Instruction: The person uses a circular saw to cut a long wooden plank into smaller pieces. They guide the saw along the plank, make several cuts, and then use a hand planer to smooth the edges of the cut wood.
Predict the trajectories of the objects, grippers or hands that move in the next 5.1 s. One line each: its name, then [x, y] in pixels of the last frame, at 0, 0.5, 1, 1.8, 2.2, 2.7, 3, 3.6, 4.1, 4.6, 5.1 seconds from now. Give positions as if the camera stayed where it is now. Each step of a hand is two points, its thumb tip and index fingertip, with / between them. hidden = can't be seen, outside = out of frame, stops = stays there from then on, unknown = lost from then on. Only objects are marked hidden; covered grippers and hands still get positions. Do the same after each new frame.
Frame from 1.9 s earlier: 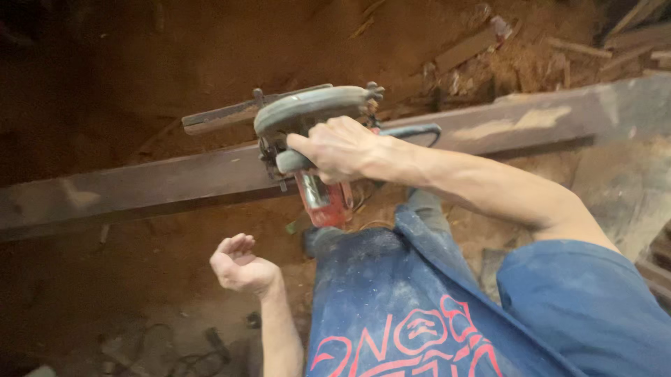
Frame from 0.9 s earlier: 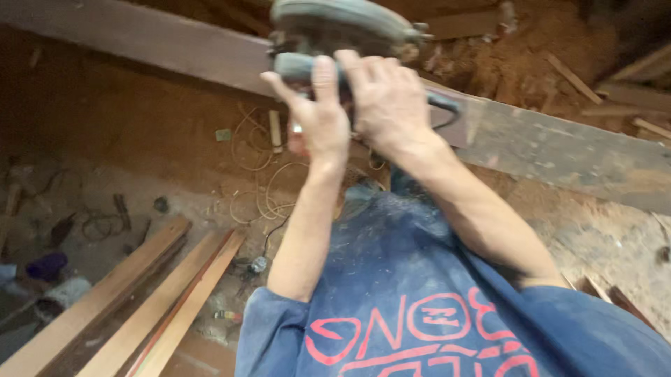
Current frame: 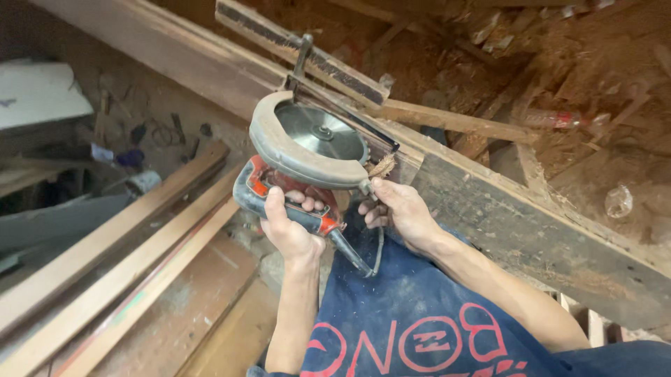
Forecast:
red and grey circular saw: [306, 157] [307, 159] [304, 153] [296, 159] [296, 161] [297, 160] [297, 159] [295, 160] [293, 162] [293, 166] [289, 162]
left hand: [273, 193]/[288, 193] [287, 189]/[299, 196] [283, 184]/[294, 187] [278, 188]/[286, 192] [278, 195]/[287, 198] [281, 193]/[288, 196] [282, 190]/[287, 193] [279, 195]/[285, 198] [279, 199]/[282, 202] [280, 200]/[283, 203] [277, 194]/[280, 195]
right hand: [380, 179]/[361, 193] [365, 195]/[382, 202] [382, 179]/[388, 119] [385, 181]/[388, 142] [364, 206]/[369, 190] [367, 193]/[363, 210] [355, 199]/[367, 201] [358, 202]/[365, 198] [359, 204]/[364, 200] [355, 205]/[361, 199] [348, 196]/[353, 177]

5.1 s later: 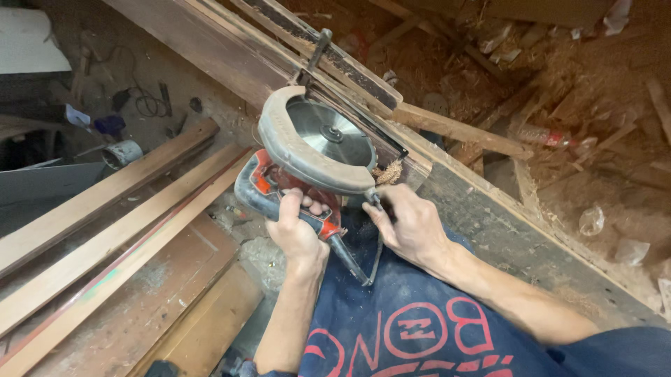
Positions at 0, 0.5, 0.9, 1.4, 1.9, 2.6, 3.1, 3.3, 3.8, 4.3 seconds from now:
red and grey circular saw: [315, 162] [284, 141] [255, 116] [296, 90] [356, 165] [360, 181] [368, 200] [373, 199] [358, 198] [359, 193]
left hand: [296, 192]/[299, 193] [274, 172]/[282, 168] [212, 111]/[220, 105] [276, 69]/[270, 59] [329, 128]/[313, 125] [310, 148]/[307, 151] [313, 179]/[318, 183] [295, 223]/[297, 230] [319, 158]/[330, 155] [320, 174]/[327, 176]
right hand: [368, 207]/[377, 189] [340, 173]/[357, 167] [304, 139]/[329, 123] [232, 137]/[245, 99] [300, 217]/[304, 182] [304, 241]/[310, 195] [325, 262]/[324, 208] [325, 255]/[327, 198] [316, 258]/[317, 201] [318, 254]/[319, 199]

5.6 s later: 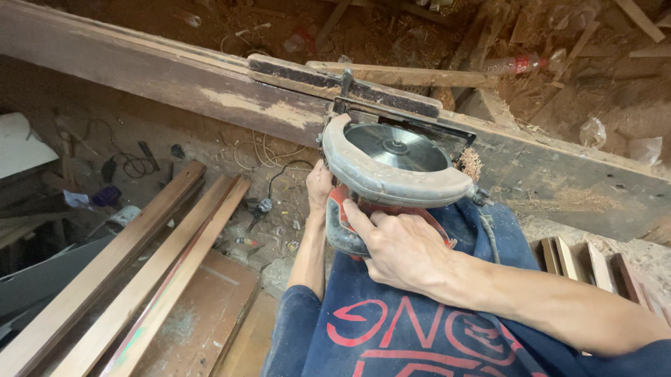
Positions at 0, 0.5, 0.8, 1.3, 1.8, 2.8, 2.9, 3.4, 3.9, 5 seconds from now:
left hand: [332, 165]/[339, 164] [334, 161]/[324, 155] [321, 154]/[317, 156] [332, 160]/[338, 158] [329, 159]/[337, 160] [336, 159]/[320, 152] [338, 154]/[323, 152] [332, 150]/[327, 145] [329, 148]/[341, 163] [334, 144]/[309, 145]
right hand: [374, 252]/[351, 201] [375, 252]/[351, 202] [373, 248]/[352, 200] [375, 245]/[351, 193] [377, 247]/[352, 195] [377, 246]/[352, 193] [376, 244]/[351, 193] [378, 244]/[354, 194] [378, 243]/[355, 194] [368, 243]/[370, 211]

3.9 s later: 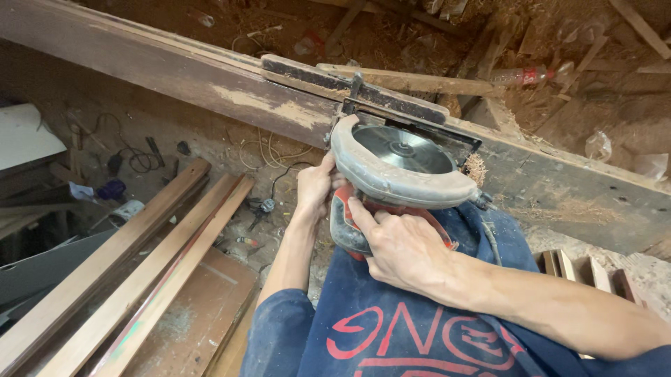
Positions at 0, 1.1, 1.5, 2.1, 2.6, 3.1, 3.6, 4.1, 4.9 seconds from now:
red and grey circular saw: [394, 178] [394, 179] [394, 177] [384, 170] [382, 166] [339, 152] [326, 143] [310, 135] [286, 143]
left hand: [333, 152]/[344, 168] [338, 149]/[313, 149] [337, 142]/[309, 133] [328, 141]/[302, 139] [325, 143]/[314, 143] [291, 129]/[290, 146] [294, 129]/[290, 124] [273, 121]/[248, 122] [263, 130]/[257, 127]
right hand: [378, 249]/[357, 200] [368, 248]/[371, 217] [374, 245]/[371, 217] [359, 239]/[360, 213] [354, 239]/[357, 215] [308, 239]/[302, 227] [302, 245]/[303, 224] [279, 217]/[274, 202] [239, 216]/[244, 183]

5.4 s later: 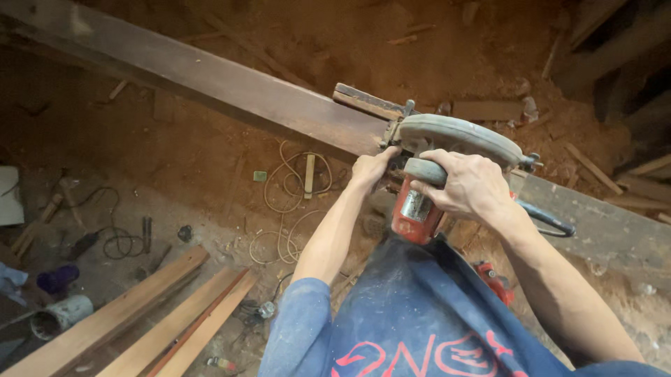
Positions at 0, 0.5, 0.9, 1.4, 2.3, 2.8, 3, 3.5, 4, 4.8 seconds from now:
red and grey circular saw: [449, 157] [436, 158] [435, 166] [389, 149] [379, 148] [398, 152] [387, 147] [347, 150] stops
left hand: [396, 149]/[381, 169] [381, 146]/[384, 161] [380, 145]/[376, 161] [361, 137]/[368, 149] [336, 139]/[352, 140] [372, 209]/[367, 192] [434, 212]/[411, 184] [587, 273]/[598, 273] [566, 228]/[579, 208] [552, 228]/[558, 204]
right hand: [413, 186]/[421, 158] [387, 176]/[404, 156] [377, 177]/[396, 158] [341, 162]/[366, 150] [334, 176]/[359, 160] [380, 173]/[393, 152] [542, 202]/[537, 201] [580, 221]/[606, 220] [575, 224]/[602, 226] [561, 226]/[586, 227]

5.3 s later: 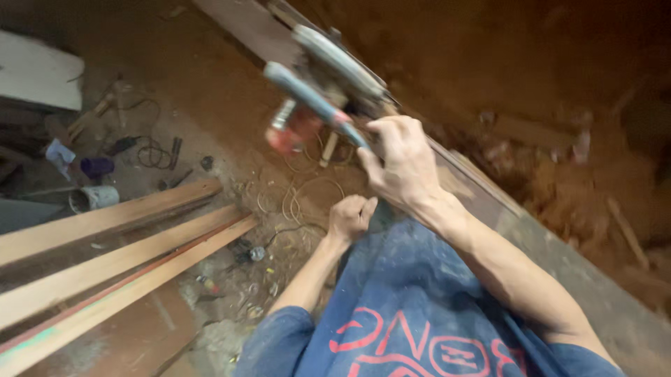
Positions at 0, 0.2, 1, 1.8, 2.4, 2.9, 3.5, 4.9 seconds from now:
red and grey circular saw: [325, 92] [341, 100] [447, 181] [511, 239] [489, 257] [506, 252] [506, 251] [515, 252]
left hand: [375, 200]/[364, 212] [349, 210]/[347, 221] [337, 171]/[337, 177] [470, 201]/[455, 203] [456, 214]/[441, 213] [452, 203]/[447, 205] [442, 215]/[440, 223] [471, 214]/[452, 211]
right hand: [367, 154]/[376, 128] [320, 133]/[326, 93] [409, 214]/[411, 173] [536, 285]/[530, 230] [557, 289]/[544, 235] [546, 291]/[534, 233] [543, 292]/[530, 234] [548, 296]/[531, 232]

